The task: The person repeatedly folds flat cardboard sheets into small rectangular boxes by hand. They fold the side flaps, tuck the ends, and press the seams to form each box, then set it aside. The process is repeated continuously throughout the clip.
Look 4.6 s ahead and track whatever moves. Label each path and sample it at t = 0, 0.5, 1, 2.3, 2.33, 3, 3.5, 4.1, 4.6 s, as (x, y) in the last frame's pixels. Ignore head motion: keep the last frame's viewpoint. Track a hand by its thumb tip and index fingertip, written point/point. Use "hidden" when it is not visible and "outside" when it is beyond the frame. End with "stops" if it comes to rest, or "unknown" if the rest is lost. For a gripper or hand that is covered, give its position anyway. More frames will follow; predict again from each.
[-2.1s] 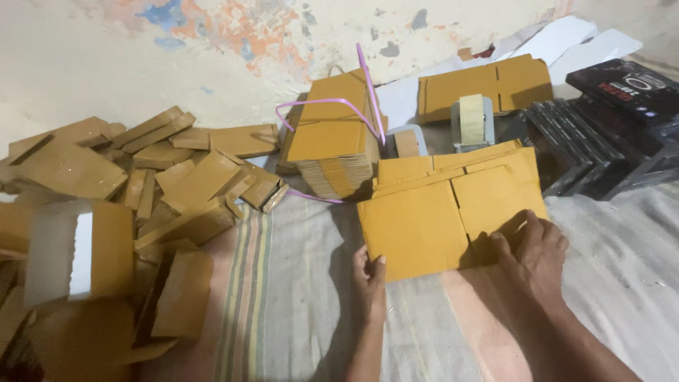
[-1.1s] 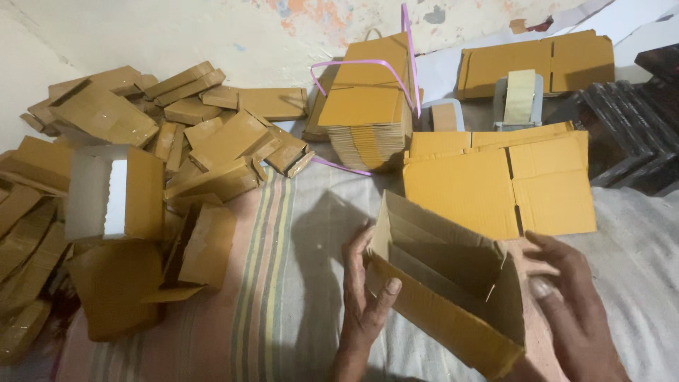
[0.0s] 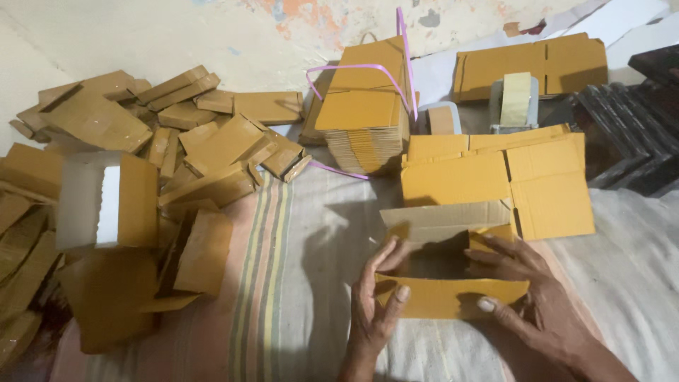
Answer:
left hand: (404, 285)/(389, 240) (415, 267)/(378, 219) (412, 275)/(398, 243) (421, 239)/(415, 237) (420, 238)/(413, 238) (408, 242)/(397, 240) (404, 248)/(393, 234) (424, 324)/(411, 258) (403, 272)/(396, 238)
right hand: (482, 296)/(477, 260) (493, 279)/(512, 212) (474, 281)/(487, 250) (442, 265)/(442, 221) (446, 262)/(448, 218) (470, 248)/(483, 225) (481, 257)/(482, 215) (480, 312)/(471, 249) (492, 282)/(488, 227)

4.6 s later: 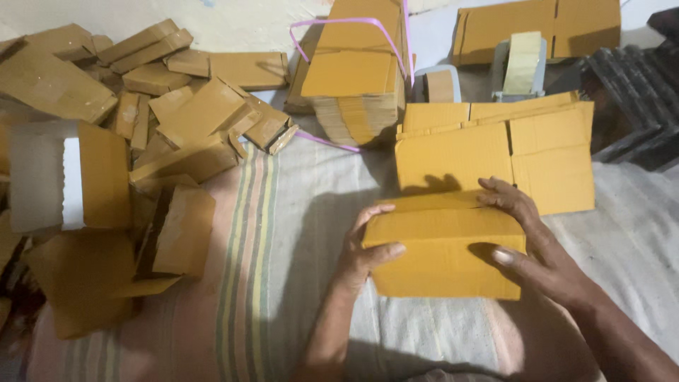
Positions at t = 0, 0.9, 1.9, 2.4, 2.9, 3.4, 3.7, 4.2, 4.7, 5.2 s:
yellow-brown folding cardboard box: (446, 245) (446, 225) (448, 244) (446, 254) (448, 253) (450, 249) (451, 248) (443, 248) (452, 249) (449, 246)
left hand: (397, 248)/(390, 213) (388, 211)/(380, 198) (402, 232)/(385, 205) (388, 247)/(380, 226) (387, 249)/(378, 219) (349, 248)/(369, 215) (355, 247)/(380, 219) (364, 249)/(386, 220) (369, 242)/(376, 217) (464, 236)/(447, 205)
right hand: (491, 259)/(489, 200) (504, 203)/(511, 201) (479, 232)/(483, 203) (518, 246)/(473, 224) (503, 237)/(484, 221) (376, 269)/(382, 226) (391, 256)/(395, 214) (425, 248)/(439, 204) (397, 251)/(401, 210) (474, 249)/(494, 212)

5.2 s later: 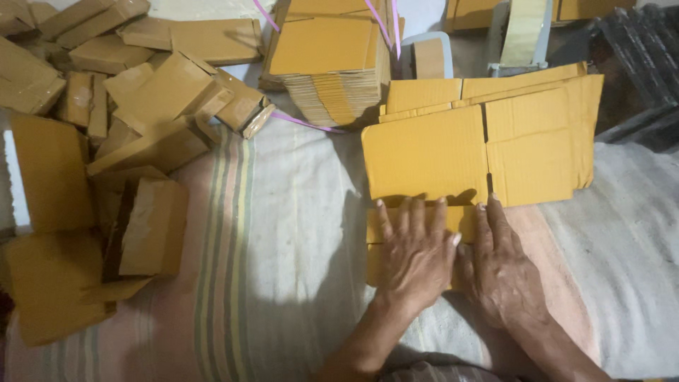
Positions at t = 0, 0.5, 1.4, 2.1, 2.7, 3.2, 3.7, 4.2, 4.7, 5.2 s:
left hand: (453, 236)/(435, 200) (412, 215)/(396, 214) (403, 208)/(386, 209) (397, 218)/(384, 213) (406, 213)/(394, 216) (392, 213)/(382, 206) (395, 240)/(369, 217) (376, 234)/(360, 215) (373, 237)/(367, 216) (411, 257)/(393, 217)
right hand: (463, 249)/(486, 208) (457, 249)/(470, 205) (449, 243)/(468, 196) (446, 242)/(462, 197) (412, 221)/(418, 207) (447, 221)/(457, 202) (473, 238)/(495, 206) (384, 249)/(394, 203) (461, 220)/(480, 200) (427, 278)/(449, 216)

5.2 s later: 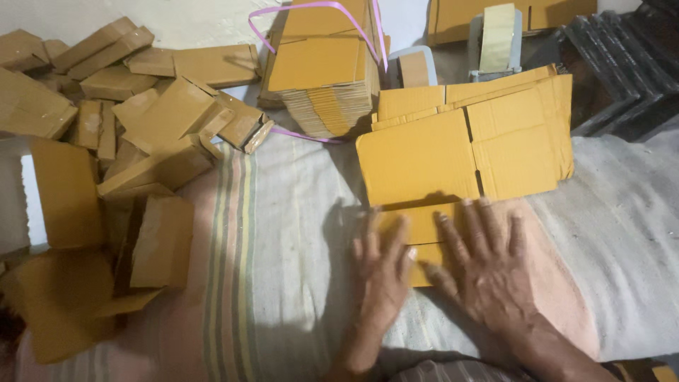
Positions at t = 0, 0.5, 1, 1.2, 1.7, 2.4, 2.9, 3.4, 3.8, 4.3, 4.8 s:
yellow-brown folding cardboard box: (435, 245) (430, 240) (428, 239) (426, 235) (436, 241) (434, 255) (432, 258) (416, 206) hidden hidden hidden
yellow-brown folding cardboard box: (457, 151) (457, 151) (457, 151) (457, 151) (457, 151) (457, 151) (457, 151) (457, 151) (457, 151) (456, 155) (458, 200)
left hand: (410, 252)/(391, 215) (417, 289)/(398, 231) (430, 291)/(403, 211) (432, 289)/(403, 201) (414, 217)/(385, 200) (394, 262)/(365, 234) (390, 265)/(368, 235) (381, 250)/(384, 242) (389, 245)/(386, 236) (384, 180)/(371, 170) (356, 237)/(359, 226)
right hand: (426, 270)/(442, 209) (448, 283)/(438, 215) (410, 292)/(410, 216) (419, 286)/(408, 199) (441, 214)/(467, 191) (468, 249)/(487, 212) (466, 263)/(485, 221) (464, 218)/(467, 193) (361, 271)/(353, 238) (521, 160)/(560, 132) (579, 191)/(551, 174)

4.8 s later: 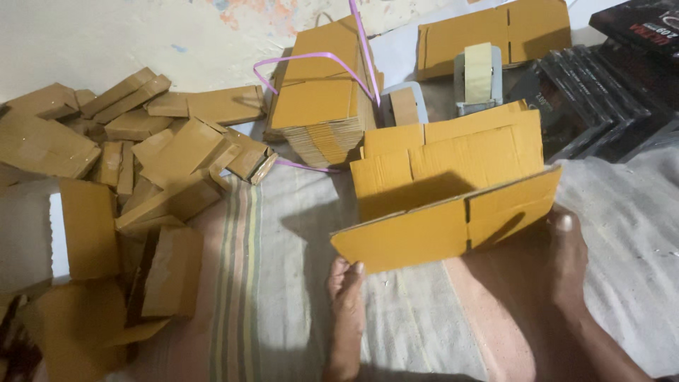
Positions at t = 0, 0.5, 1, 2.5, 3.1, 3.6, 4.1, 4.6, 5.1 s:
yellow-brown folding cardboard box: (450, 226) (430, 278) (440, 281) (425, 280) (428, 282) (427, 253) (427, 248) (419, 250) (418, 247)
left hand: (355, 264)/(358, 253) (342, 275)/(356, 252) (400, 312)/(378, 273) (386, 310)/(389, 289) (376, 281)/(379, 252) (355, 260)/(361, 228) (354, 245)/(369, 220) (379, 247)/(372, 220) (395, 207)/(388, 214)
right hand: (556, 217)/(534, 200) (520, 244)/(489, 217) (467, 353)/(492, 295) (448, 319)/(451, 272) (482, 275)/(481, 256) (486, 248)/(481, 205) (389, 271)/(398, 218) (420, 252)/(429, 203) (432, 250)/(436, 205)

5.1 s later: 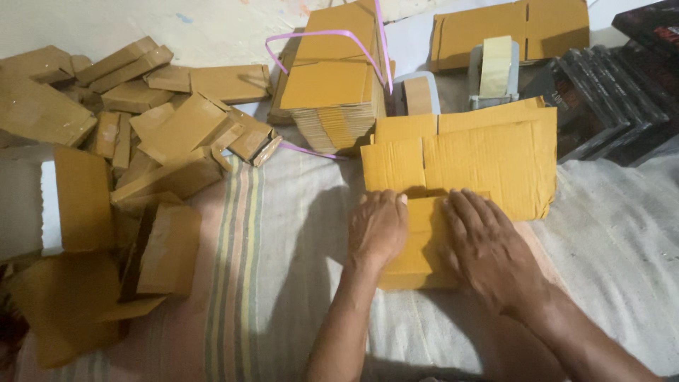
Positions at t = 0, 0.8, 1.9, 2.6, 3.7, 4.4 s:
yellow-brown folding cardboard box: (426, 240) (437, 241) (432, 241) (434, 201) (412, 208) (437, 261)
left hand: (405, 198)/(397, 205) (406, 201)/(400, 198) (388, 245)/(385, 225) (385, 246)/(375, 214) (386, 242)/(349, 209) (406, 266)/(379, 249)
right hand: (443, 243)/(450, 199) (441, 281)/(455, 198) (472, 253)/(482, 211) (497, 245)/(489, 198) (453, 254)/(476, 207) (483, 267)/(500, 255)

